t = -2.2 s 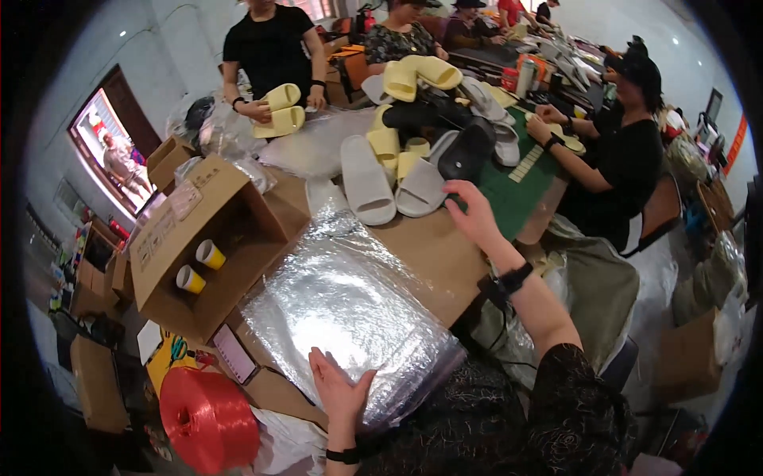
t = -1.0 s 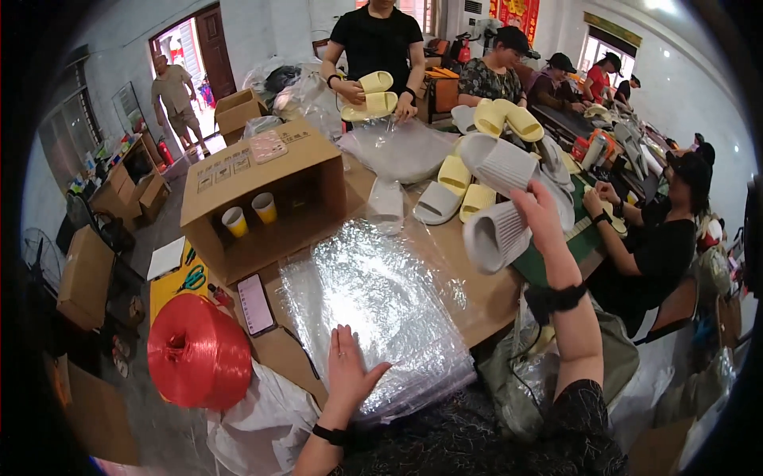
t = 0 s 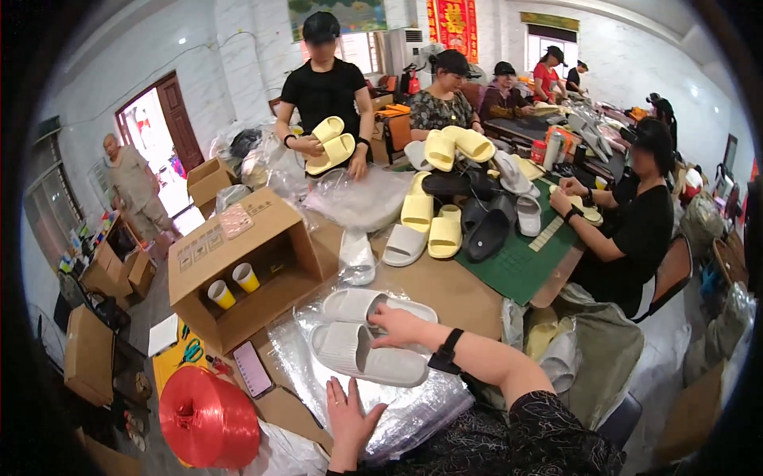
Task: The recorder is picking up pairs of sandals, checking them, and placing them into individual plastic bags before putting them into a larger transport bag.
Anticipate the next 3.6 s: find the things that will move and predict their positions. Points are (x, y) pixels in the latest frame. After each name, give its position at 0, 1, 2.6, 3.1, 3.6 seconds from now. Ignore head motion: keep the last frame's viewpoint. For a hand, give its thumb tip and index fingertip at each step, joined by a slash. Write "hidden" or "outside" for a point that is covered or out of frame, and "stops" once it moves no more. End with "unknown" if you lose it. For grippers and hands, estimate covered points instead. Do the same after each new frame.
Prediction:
pair of light grey sandals: (374, 337) (379, 353) stops
right hand: (372, 347)/(370, 323) (370, 358)/(384, 351) (377, 358)/(393, 349) stops

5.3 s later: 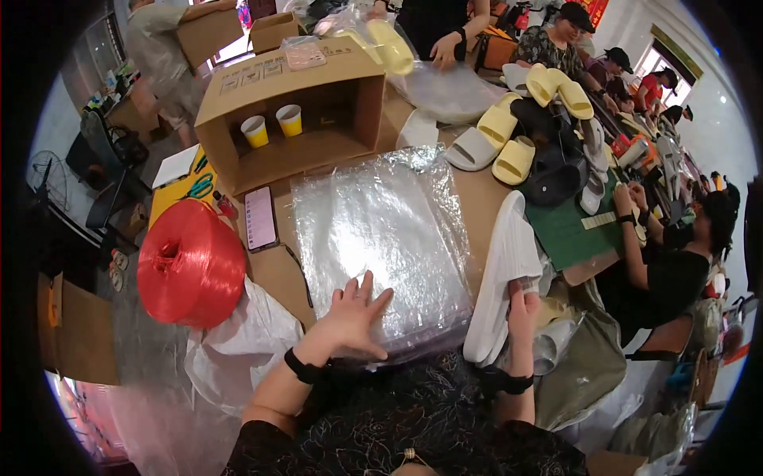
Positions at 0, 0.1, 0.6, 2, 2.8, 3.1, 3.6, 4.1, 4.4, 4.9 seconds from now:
pair of light grey sandals: (505, 271) (512, 274) (519, 279) (420, 263) (390, 231) (389, 230) (390, 238) (397, 236) (397, 234) (393, 231)
clear plastic bag: (381, 250) (381, 250) (385, 257) (432, 263) (403, 246) (400, 250) (402, 245) (408, 245) (415, 247) (403, 241)
left hand: (382, 357)/(388, 290) (379, 362)/(388, 292) (408, 328)/(416, 290) (426, 317)/(443, 291) (337, 294)/(316, 267) (341, 297)/(339, 298) (337, 301)/(338, 302) (339, 299)/(341, 303) (339, 301)/(342, 300) (325, 278)/(330, 275)
right hand: (516, 283)/(512, 301) (520, 285)/(514, 303) (531, 292)/(523, 294) (422, 288)/(433, 289) (445, 302)/(439, 302) (492, 262)/(474, 280) (472, 267)/(473, 270) (466, 238)/(463, 247) (473, 265)/(473, 271) (482, 243)/(470, 235)

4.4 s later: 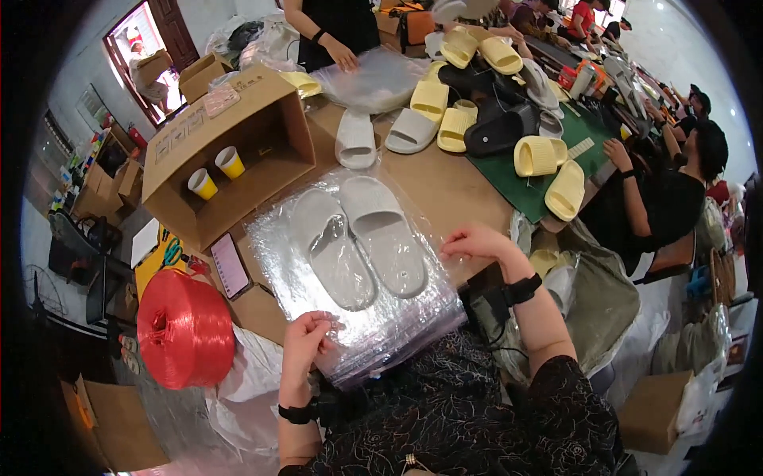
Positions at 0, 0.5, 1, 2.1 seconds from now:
left hand: (325, 322)/(328, 319) (303, 305)/(306, 300) (309, 311)/(313, 309) (331, 301)/(337, 296)
right hand: (444, 245)/(447, 252) (442, 222)/(431, 218) (442, 242)/(440, 243) (435, 250)/(431, 244)

